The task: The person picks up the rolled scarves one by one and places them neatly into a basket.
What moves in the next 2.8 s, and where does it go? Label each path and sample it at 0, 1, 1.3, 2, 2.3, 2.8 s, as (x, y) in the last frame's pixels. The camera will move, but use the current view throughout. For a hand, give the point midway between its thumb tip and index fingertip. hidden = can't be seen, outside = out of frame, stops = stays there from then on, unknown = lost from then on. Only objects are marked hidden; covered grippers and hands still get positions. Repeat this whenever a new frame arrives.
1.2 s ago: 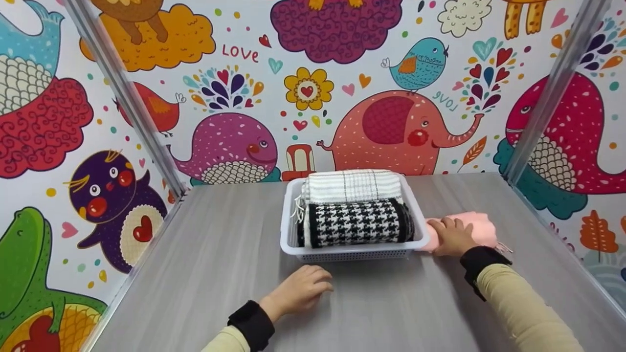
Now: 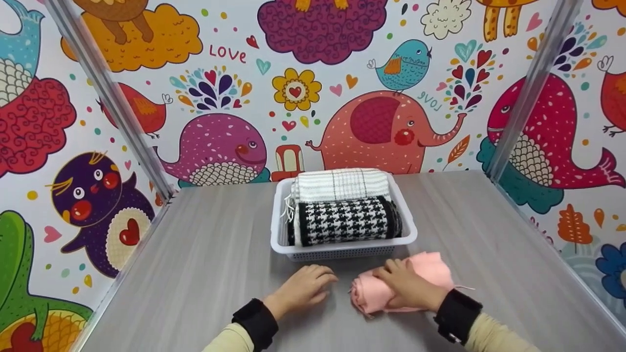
rolled pink scarf: (403, 283) (362, 296) (361, 299) (362, 290) (358, 263) (350, 193)
left hand: (332, 289) (341, 300) (340, 304) (336, 294) (335, 266) (325, 193)
right hand: (376, 296) (376, 299) (380, 301) (380, 289) (378, 261) (371, 192)

